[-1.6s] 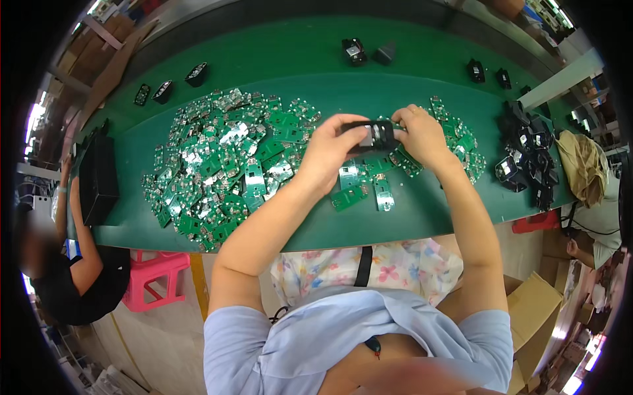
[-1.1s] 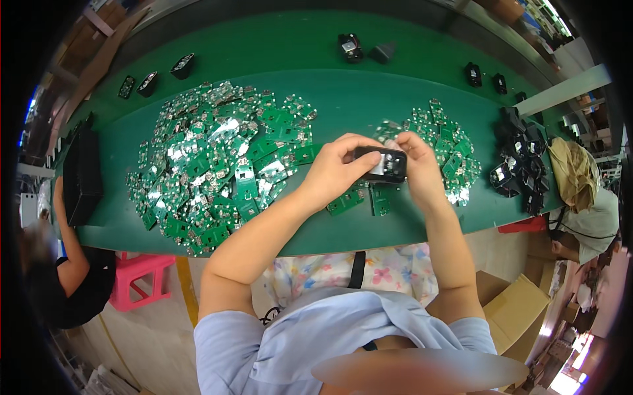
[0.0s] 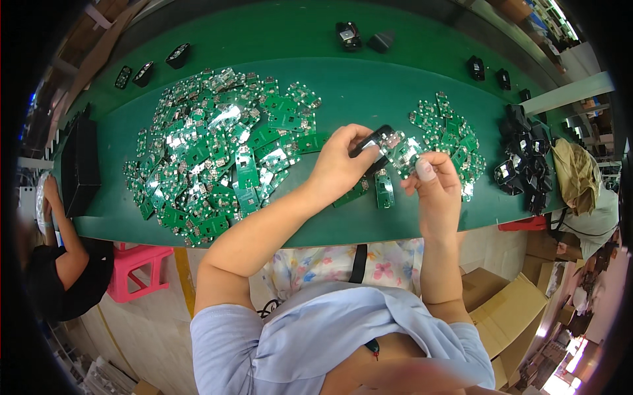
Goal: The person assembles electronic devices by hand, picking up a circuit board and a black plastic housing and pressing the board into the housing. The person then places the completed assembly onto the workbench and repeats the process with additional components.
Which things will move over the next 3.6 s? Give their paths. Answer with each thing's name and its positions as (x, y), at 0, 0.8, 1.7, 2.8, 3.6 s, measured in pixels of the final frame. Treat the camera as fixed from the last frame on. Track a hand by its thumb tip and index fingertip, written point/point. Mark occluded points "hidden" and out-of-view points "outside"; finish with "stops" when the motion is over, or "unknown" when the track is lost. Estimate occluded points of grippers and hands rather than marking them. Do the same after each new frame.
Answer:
green circuit board: (404, 153) (391, 149) (389, 159) (391, 158) (387, 152)
left hand: (376, 149)/(373, 138) (381, 150)/(377, 137) (383, 154)/(387, 138) (391, 157)/(391, 143) (381, 151)/(383, 131)
right hand: (424, 161)/(419, 159) (411, 158)/(409, 159) (400, 153)/(404, 148) (405, 156)/(411, 152) (403, 164)/(402, 155)

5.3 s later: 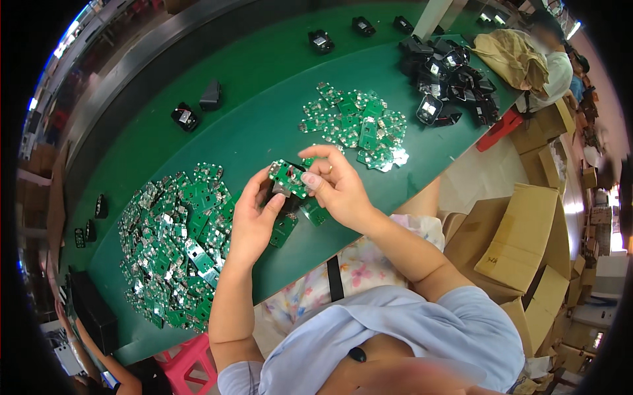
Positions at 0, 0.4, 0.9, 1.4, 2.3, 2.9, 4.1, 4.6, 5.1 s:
black plastic housing: (283, 188) (278, 185) (286, 179) (287, 176) (259, 74) hidden (222, 94) stops
black plastic housing: (185, 118) (185, 118) (185, 118) (185, 118) (185, 118) (223, 118) (283, 180) (283, 183) (290, 183)
green circuit board: (289, 179) (280, 209) (296, 173) (285, 174) (258, 74) hidden (219, 91) stops
green circuit board: hidden hidden hidden hidden hidden hidden (328, 91) (293, 159) (285, 179)
left hand: (280, 194)/(272, 166) (283, 192)/(276, 171) (283, 181)/(282, 167) (285, 182)/(277, 166) (166, 121)/(167, 108) (219, 110)/(213, 112) (274, 176)/(275, 171) (277, 177)/(278, 168) (284, 178)/(284, 165)
right hand: (307, 175)/(303, 154) (301, 212)/(286, 205) (310, 174)/(303, 169) (299, 181)/(293, 165) (260, 73)/(268, 68) (220, 125)/(205, 101) (334, 100)/(342, 90) (313, 161)/(311, 143) (306, 184)/(306, 161)

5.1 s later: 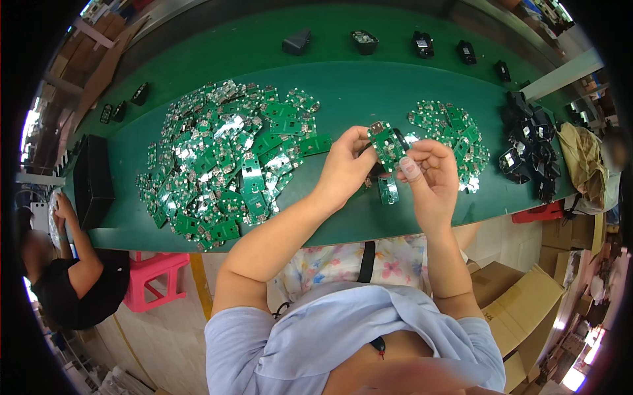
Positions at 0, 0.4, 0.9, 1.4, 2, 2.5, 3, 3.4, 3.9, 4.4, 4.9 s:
black plastic housing: (381, 153) (386, 158) (377, 164) (371, 147) (377, 157) (379, 151) (378, 151) (378, 151) (383, 149) (384, 157) (396, 151)
green circuit board: (389, 146) (397, 145) (396, 161) (393, 145) (395, 161) (390, 148) (391, 149) (391, 148) (394, 150) (394, 154) (399, 155)
left hand: (378, 146)/(381, 135) (385, 145)/(387, 135) (394, 160)/(394, 152) (391, 156)/(394, 148) (393, 157)/(393, 152) (384, 153)/(382, 130) (387, 155)/(383, 132) (386, 154)/(386, 130) (387, 152)/(386, 133) (387, 156)/(388, 135) (388, 160)/(394, 131)
right hand: (406, 160)/(415, 142) (412, 157)/(419, 142) (399, 164)/(401, 151) (405, 158)/(408, 154) (406, 158)/(410, 154) (404, 161)/(410, 156) (405, 160)/(409, 156) (405, 159)/(406, 153) (406, 153)/(405, 134) (401, 150)/(405, 136) (415, 157)/(425, 138)

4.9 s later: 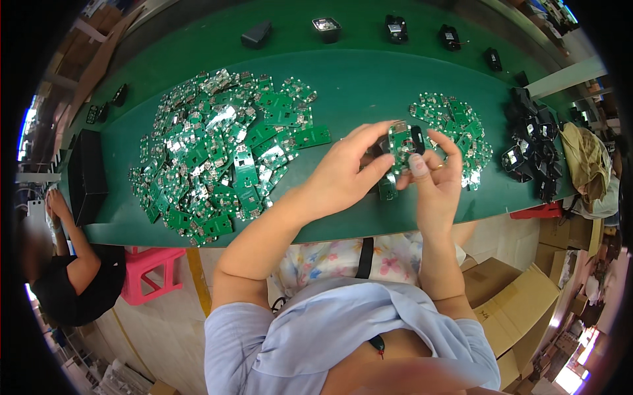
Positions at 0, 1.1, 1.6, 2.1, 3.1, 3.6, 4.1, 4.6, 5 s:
black plastic housing: (398, 146) (395, 147) (399, 141) (394, 64) (346, 25) stops
black plastic housing: (397, 29) (397, 29) (397, 29) (397, 29) (414, 64) (409, 129) (395, 132) (390, 139) (409, 141)
green circuit board: (401, 150) (408, 146) (399, 138) (393, 61) (347, 20) stops
green circuit board: hidden hidden hidden hidden hidden hidden (432, 108) (410, 139) (405, 137)
left hand: (389, 154)/(395, 124) (393, 143)/(388, 135) (393, 145)/(383, 130) (386, 65)/(378, 58) (412, 70)/(407, 74) (390, 122)/(388, 115) (381, 125)/(380, 119) (387, 131)/(385, 125) (397, 134)/(392, 127)
right hand: (416, 152)/(428, 132) (416, 154)/(421, 147) (406, 151)/(408, 141) (389, 81)/(392, 61) (443, 62)/(437, 59) (430, 117)/(435, 109) (440, 119)/(443, 110) (422, 149)/(436, 128) (417, 143)/(426, 125)

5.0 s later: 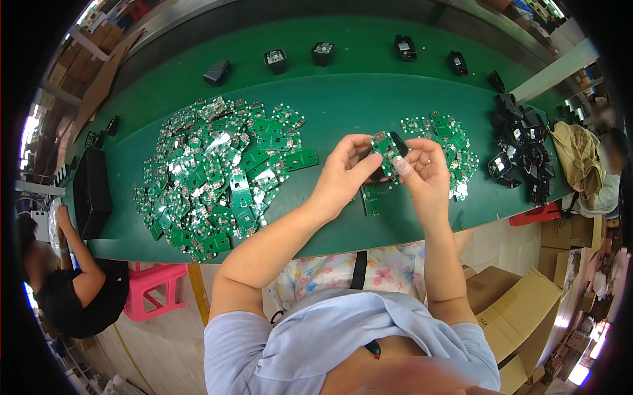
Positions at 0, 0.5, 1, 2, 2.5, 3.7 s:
black plastic housing: (384, 158) (369, 165) (375, 168) (375, 166) (372, 168) (381, 160)
green circuit board: (387, 154) (382, 164) (389, 166) (386, 167) (385, 166) (390, 161)
left hand: (378, 152)/(375, 146) (380, 161)/(377, 150) (384, 168)/(388, 161) (384, 170)/(385, 148) (382, 170)/(386, 148) (387, 166)/(384, 141)
right hand: (398, 159)/(407, 141) (394, 166)/(398, 159) (402, 173)/(405, 169) (410, 179)/(407, 171) (409, 180)/(401, 172) (406, 169)/(408, 154)

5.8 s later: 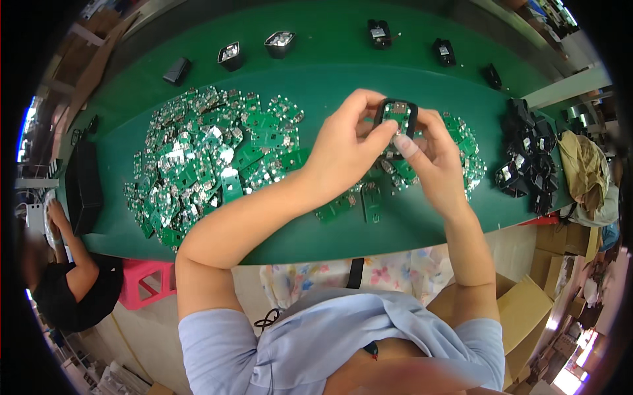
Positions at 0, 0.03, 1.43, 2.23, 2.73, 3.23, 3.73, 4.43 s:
black plastic housing: (396, 123) (395, 114) (321, 40) stops
black plastic housing: (379, 34) (379, 34) (367, 86) (385, 177) (376, 173) (368, 180) (380, 177) (375, 170)
green circuit board: (397, 120) (396, 111) (321, 35) stops
green circuit board: hidden hidden hidden hidden (434, 155) (391, 167) (385, 167) (387, 163)
left hand: (394, 125)/(388, 108) (393, 116)/(387, 99) (364, 83)/(365, 69) (382, 159)/(388, 157) (376, 163)/(373, 157) (373, 165)/(372, 156) (378, 164)/(376, 155) (379, 170)/(386, 160)
right hand: (398, 140)/(400, 110) (397, 130)/(399, 101) (411, 153)/(408, 130) (416, 184)/(415, 179) (437, 167)/(441, 156) (410, 178)/(421, 161) (401, 172)/(410, 159) (402, 175)/(405, 171)

